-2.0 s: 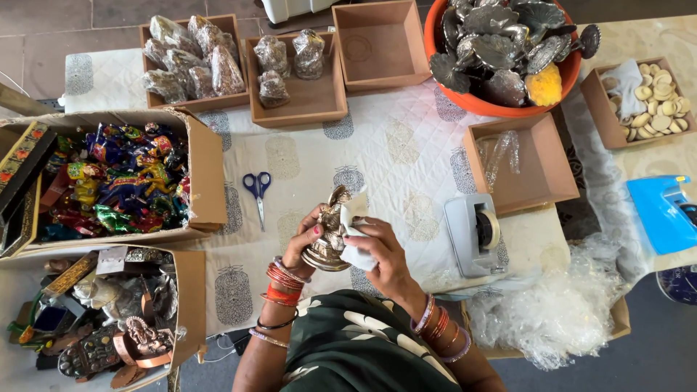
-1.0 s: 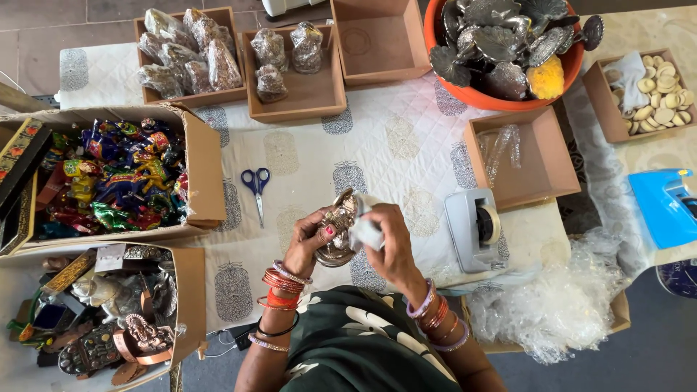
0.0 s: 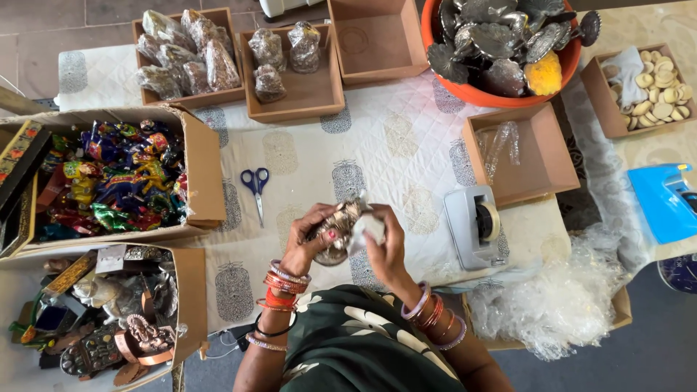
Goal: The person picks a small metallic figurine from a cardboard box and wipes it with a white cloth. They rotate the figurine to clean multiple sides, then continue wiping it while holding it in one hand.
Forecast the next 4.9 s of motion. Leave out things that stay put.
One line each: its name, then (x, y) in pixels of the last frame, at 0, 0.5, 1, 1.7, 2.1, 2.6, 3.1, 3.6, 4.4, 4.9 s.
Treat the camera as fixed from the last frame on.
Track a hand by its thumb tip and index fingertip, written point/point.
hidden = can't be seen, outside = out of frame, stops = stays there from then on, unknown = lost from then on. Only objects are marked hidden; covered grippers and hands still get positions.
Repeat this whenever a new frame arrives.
small metallic deity figurine: (337, 230) (337, 235) (334, 236) (341, 241) (344, 241) (345, 242) (346, 242) (346, 244) (338, 237) (331, 224)
white wiping cloth: (367, 229) (362, 223) (365, 240) (372, 232) (373, 236) (378, 246) (379, 243) (381, 246) (372, 244) (364, 250)
left hand: (337, 237)/(341, 212) (340, 245)/(344, 213) (326, 242)/(330, 223) (322, 230)/(336, 218) (325, 229)/(339, 220) (332, 235)/(345, 223) (336, 239)/(347, 225) (333, 239)/(345, 226) (323, 232)/(333, 217) (313, 217)/(331, 205)
right hand: (368, 223)/(366, 216) (367, 230)/(364, 214) (365, 232)/(360, 219) (358, 235)/(367, 220) (369, 240)/(365, 227) (376, 249)/(372, 239) (381, 248)/(376, 235) (384, 248)/(372, 235) (374, 255)/(369, 244) (363, 256)/(357, 240)

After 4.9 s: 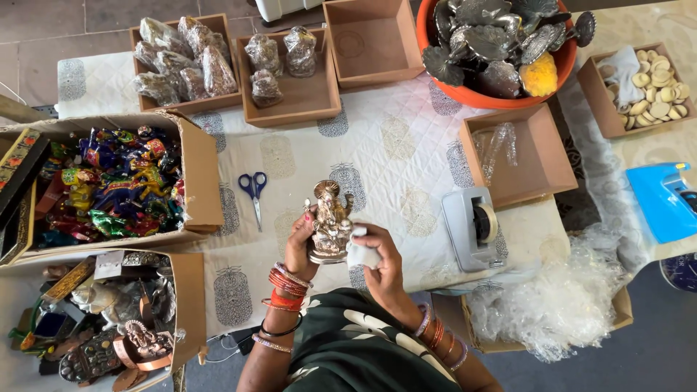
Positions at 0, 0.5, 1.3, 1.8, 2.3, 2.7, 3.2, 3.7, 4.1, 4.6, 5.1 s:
small metallic deity figurine: (329, 223) (325, 215) (333, 215) (332, 210) (334, 205) (331, 204) (330, 206) (332, 205) (332, 205) (328, 209) (327, 206)
white wiping cloth: (363, 249) (352, 248) (366, 239) (353, 248) (355, 242) (352, 242) (349, 233) (349, 231) (344, 239) (354, 227) (349, 231)
left hand: (312, 216)/(329, 204) (309, 213)/(321, 202) (319, 215)/(322, 200) (321, 212)/(324, 198) (332, 212)/(320, 191) (331, 214)/(315, 192) (328, 215)/(309, 189) (326, 216)/(310, 200) (325, 215)/(311, 196) (326, 219)/(306, 204) (328, 221)/(303, 203)
right hand: (362, 256)/(356, 239) (353, 257)/(345, 245) (360, 245)/(356, 231) (351, 253)/(345, 242) (352, 253)/(345, 241) (350, 253)/(342, 242) (340, 254)/(331, 246) (337, 251)/(331, 241) (343, 244)/(337, 236) (349, 229)/(345, 220) (349, 236)/(344, 221)

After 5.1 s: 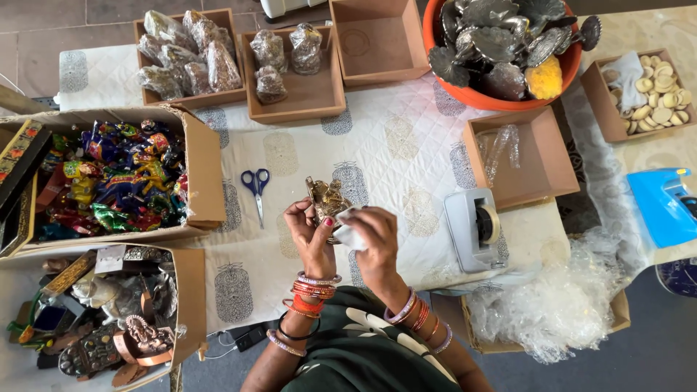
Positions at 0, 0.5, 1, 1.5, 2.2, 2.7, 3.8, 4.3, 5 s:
small metallic deity figurine: (328, 206) (326, 206) (322, 209) (326, 214) (327, 208) (331, 204) (338, 207) (343, 205) (337, 201)
white wiping cloth: (350, 231) (343, 238) (337, 246) (347, 247) (336, 237) (336, 240) (336, 243) (330, 240) (331, 235)
left hand: (329, 221)/(304, 203) (315, 216)/(304, 202) (304, 217)/(309, 203) (306, 218)/(316, 208) (313, 214)/(318, 205) (316, 205)/(325, 200) (323, 207)/(332, 209) (327, 210)/(331, 208) (322, 206)/(330, 202)
right hand: (349, 236)/(345, 221) (346, 242)/(338, 230) (339, 243)/(334, 228) (354, 252)/(348, 228) (349, 240)/(336, 214) (351, 245)/(338, 223) (336, 239)/(334, 220) (329, 238)/(329, 225) (341, 240)/(330, 222)

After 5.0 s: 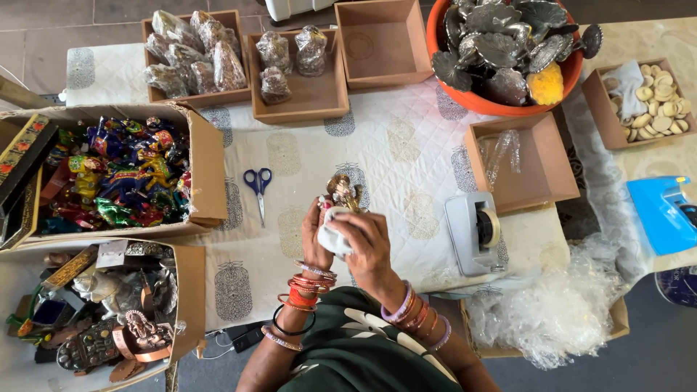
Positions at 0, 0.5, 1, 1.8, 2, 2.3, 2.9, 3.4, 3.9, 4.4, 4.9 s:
small metallic deity figurine: (341, 201) (329, 205) (326, 207) (342, 222) (340, 218) (335, 216) (324, 208) (326, 210) (325, 213) (326, 216) (326, 221)
white wiping cloth: (334, 234) (349, 226) (347, 230) (373, 228) (370, 232) (367, 243) (349, 251) (345, 254) (346, 256) (349, 264) (353, 264)
left hand: (326, 205)/(334, 202) (317, 202)/(327, 203) (313, 205)/(321, 200) (319, 209)/(330, 203) (325, 207)/(334, 205) (316, 202)/(326, 201) (304, 204)/(315, 202) (306, 206)/(316, 203) (302, 206)/(315, 204) (305, 207)/(316, 210) (304, 207)/(317, 210)
right hand: (344, 239)/(334, 221) (341, 224)/(345, 213) (355, 228)/(347, 218) (375, 227)/(365, 209) (368, 227)/(366, 211) (358, 238)/(361, 223) (341, 248)/(343, 233) (336, 251)/(340, 245) (340, 255)/(344, 251) (341, 259)/(345, 256) (342, 262)/(346, 260)

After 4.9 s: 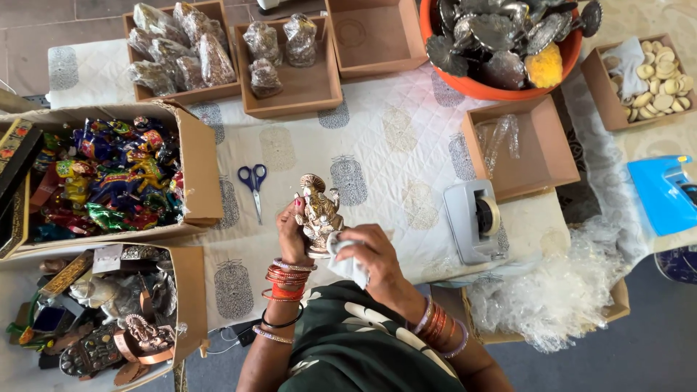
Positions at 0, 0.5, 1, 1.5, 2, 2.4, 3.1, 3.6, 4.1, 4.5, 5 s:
small metallic deity figurine: (320, 216) (322, 220) (328, 223) (328, 224) (318, 228) (311, 226) (325, 242) (317, 217) (325, 218) (320, 216) (327, 220)
white wiping cloth: (348, 259) (352, 248) (365, 233) (363, 237) (358, 241) (345, 257) (357, 251) (359, 247) (361, 247) (353, 239) (359, 232)
left hand: (297, 203)/(311, 205) (301, 204)/(316, 206) (306, 205)/(322, 207) (307, 205)/(319, 208) (307, 212)/(325, 198) (306, 209)/(320, 195) (312, 216)/(337, 193) (302, 204)/(322, 191) (308, 207)/(327, 197) (308, 207)/(327, 194) (315, 217)/(325, 194)
right hand: (338, 257)/(342, 255) (341, 243)/(343, 240) (348, 237)/(353, 225) (346, 243)/(350, 229) (342, 253)/(347, 239) (331, 253)/(337, 244) (343, 245)/(345, 235) (346, 247)/(349, 236) (360, 244)/(356, 232) (347, 246)/(347, 234) (353, 235)/(347, 223)

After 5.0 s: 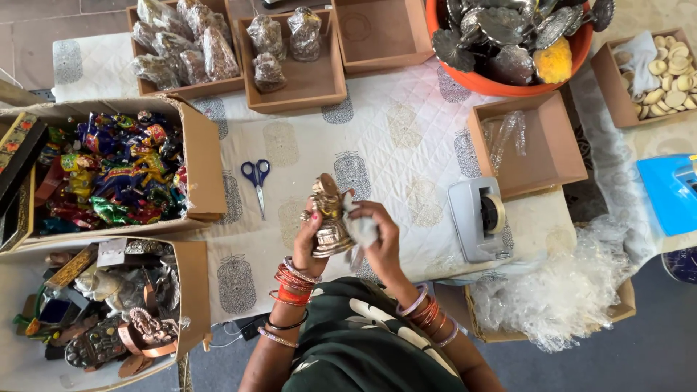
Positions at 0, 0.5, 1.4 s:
white wiping cloth: (362, 229) (368, 225) (376, 220)
left hand: (317, 214)/(327, 190) (335, 222)/(339, 195) (309, 209)/(337, 196)
right hand: (355, 232)/(349, 220) (360, 222)/(358, 211) (362, 222)/(364, 205)

